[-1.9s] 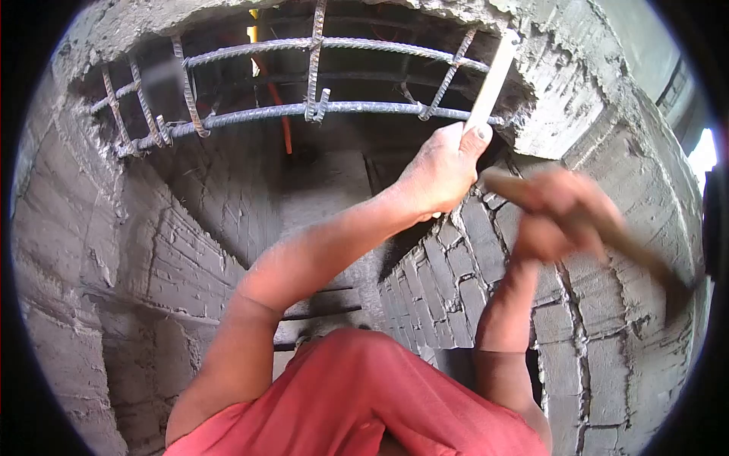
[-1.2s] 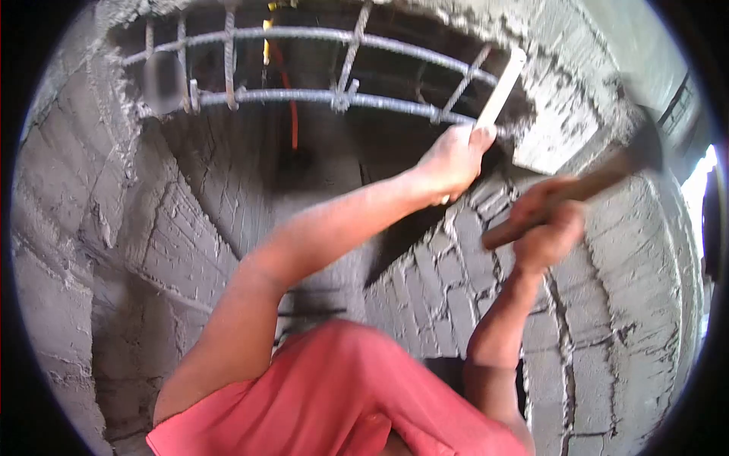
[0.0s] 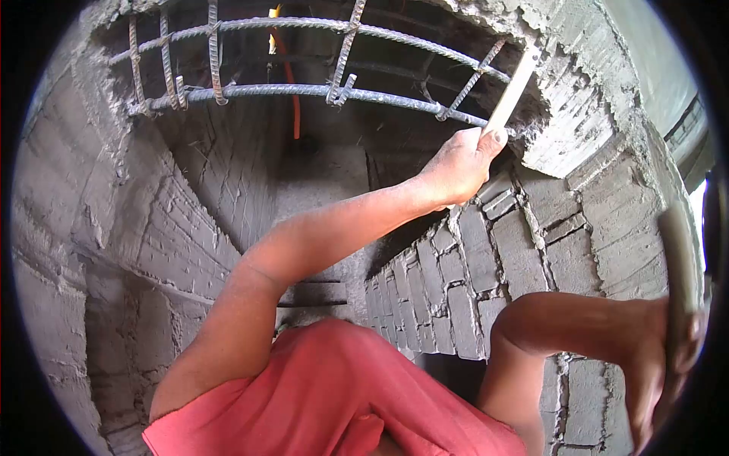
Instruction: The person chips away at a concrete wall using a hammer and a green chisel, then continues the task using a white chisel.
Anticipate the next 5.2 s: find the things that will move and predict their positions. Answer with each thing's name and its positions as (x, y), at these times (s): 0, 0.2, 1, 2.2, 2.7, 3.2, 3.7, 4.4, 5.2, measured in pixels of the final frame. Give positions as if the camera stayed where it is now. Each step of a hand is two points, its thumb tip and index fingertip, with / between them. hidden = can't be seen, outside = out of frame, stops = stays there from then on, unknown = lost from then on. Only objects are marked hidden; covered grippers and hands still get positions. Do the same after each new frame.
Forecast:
claw hammer with wooden handle: (681, 336) (536, 155) (660, 297) (553, 263) (534, 298) (528, 292) (546, 289) (514, 236) (566, 212)
white-handled chisel: (510, 95) (507, 95) (506, 98) (502, 101) (496, 100) (485, 147) (491, 119) (491, 111) (500, 102)
left hand: (507, 125)/(486, 157) (500, 126)/(477, 152) (500, 130)/(484, 154) (497, 140)/(487, 152) (495, 143)/(485, 155) (474, 174)/(456, 171) (480, 155)/(456, 153) (470, 139)/(449, 143) (479, 132)/(454, 150)

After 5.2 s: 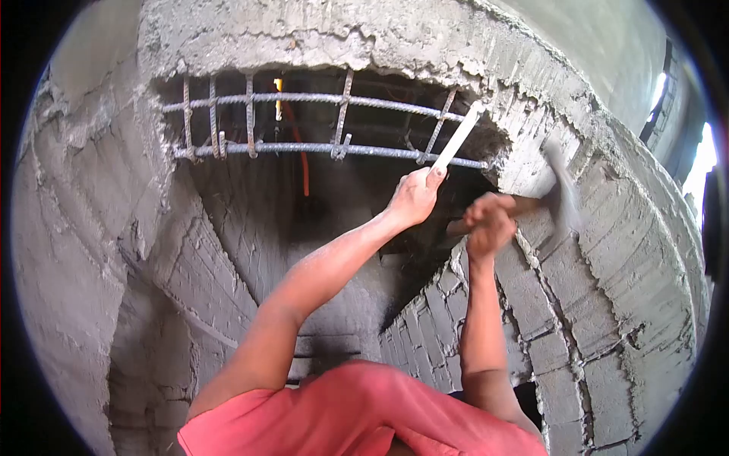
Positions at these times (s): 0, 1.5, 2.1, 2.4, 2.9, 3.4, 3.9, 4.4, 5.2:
claw hammer with wooden handle: (518, 207) (503, 251) (491, 223) (497, 213) (527, 222) (554, 248) (559, 257) (498, 231) (520, 272)
white-handled chisel: (457, 139) (438, 139) (436, 131) (441, 128) (444, 129) (444, 127) (437, 122) (440, 133) (459, 171)
left hand: (443, 164)/(430, 183) (431, 164)/(409, 172) (420, 151)/(397, 152) (423, 147)/(397, 150) (425, 150)/(401, 153) (424, 147)/(398, 154) (421, 135)/(392, 141) (429, 156)/(410, 168) (448, 196)/(433, 200)
right hand: (507, 215)/(490, 207) (498, 263)/(477, 246) (487, 222)/(465, 205) (496, 221)/(470, 203) (526, 234)/(502, 208) (553, 265)/(540, 227) (569, 284)/(559, 242) (498, 235)/(473, 228) (520, 283)/(492, 269)

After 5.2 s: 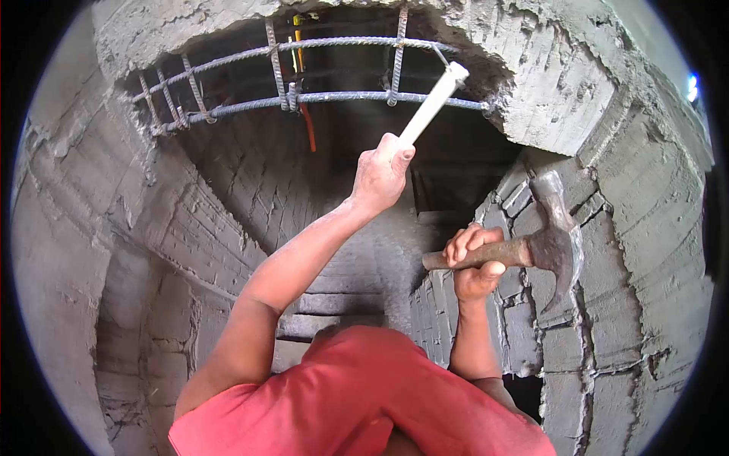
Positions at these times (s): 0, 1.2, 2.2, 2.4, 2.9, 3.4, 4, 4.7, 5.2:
claw hammer with wooden handle: (507, 253) (469, 126) (484, 119) (600, 331) (480, 195) (439, 125) (511, 191) (457, 117) (448, 102)
white-handled chisel: (429, 108) (418, 59) (419, 56) (416, 58) (411, 57) (410, 58) (422, 60) (414, 57) (410, 56)
left hand: (412, 141)/(401, 147) (408, 91)/(410, 109) (410, 89)/(413, 116) (405, 91)/(406, 115) (401, 90)/(416, 114) (397, 88)/(419, 114) (415, 91)/(432, 119) (408, 90)/(418, 116) (404, 92)/(412, 113)
right hand: (500, 270)/(472, 242) (450, 149)/(442, 135) (484, 145)/(454, 137) (560, 441)/(633, 312) (465, 257)/(449, 147) (418, 148)/(418, 138) (493, 227)/(465, 150) (442, 136)/(443, 131) (433, 122)/(441, 125)

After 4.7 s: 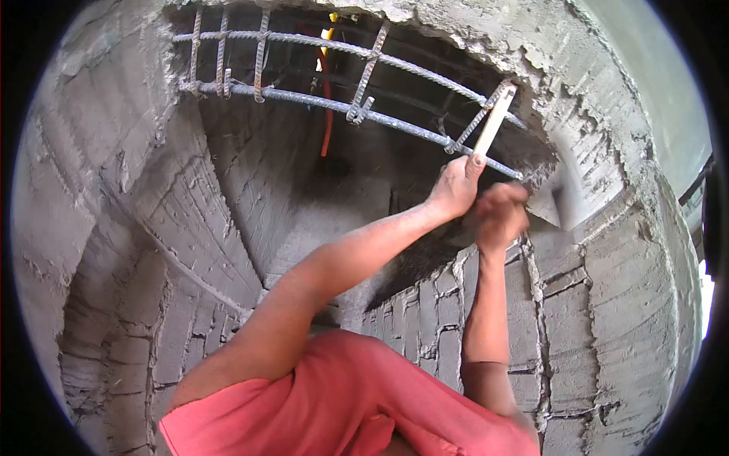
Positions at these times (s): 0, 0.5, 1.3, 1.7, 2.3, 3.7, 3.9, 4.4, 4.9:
claw hammer with wooden handle: (524, 199) (529, 190) (609, 351) (579, 230) (624, 338) (408, 332) (382, 333) (366, 354) (416, 350)
white-handled chisel: (493, 122) (491, 121) (489, 125) (490, 125) (490, 128) (374, 173) (394, 157) (371, 225) (437, 208)
left hand: (482, 153)/(472, 174) (478, 153)/(468, 169) (476, 150)/(466, 171) (474, 153)/(462, 177) (473, 161)/(464, 183) (362, 192)/(350, 194) (374, 174)/(364, 168) (355, 238)/(350, 234) (413, 222)/(405, 216)
right hand: (513, 215)/(502, 202) (518, 205)/(510, 202) (584, 367)/(591, 267) (559, 243)/(536, 216) (602, 375)/(611, 275) (394, 334)/(396, 340) (367, 339)/(373, 348) (361, 356)/(371, 359) (406, 353)/(402, 360)

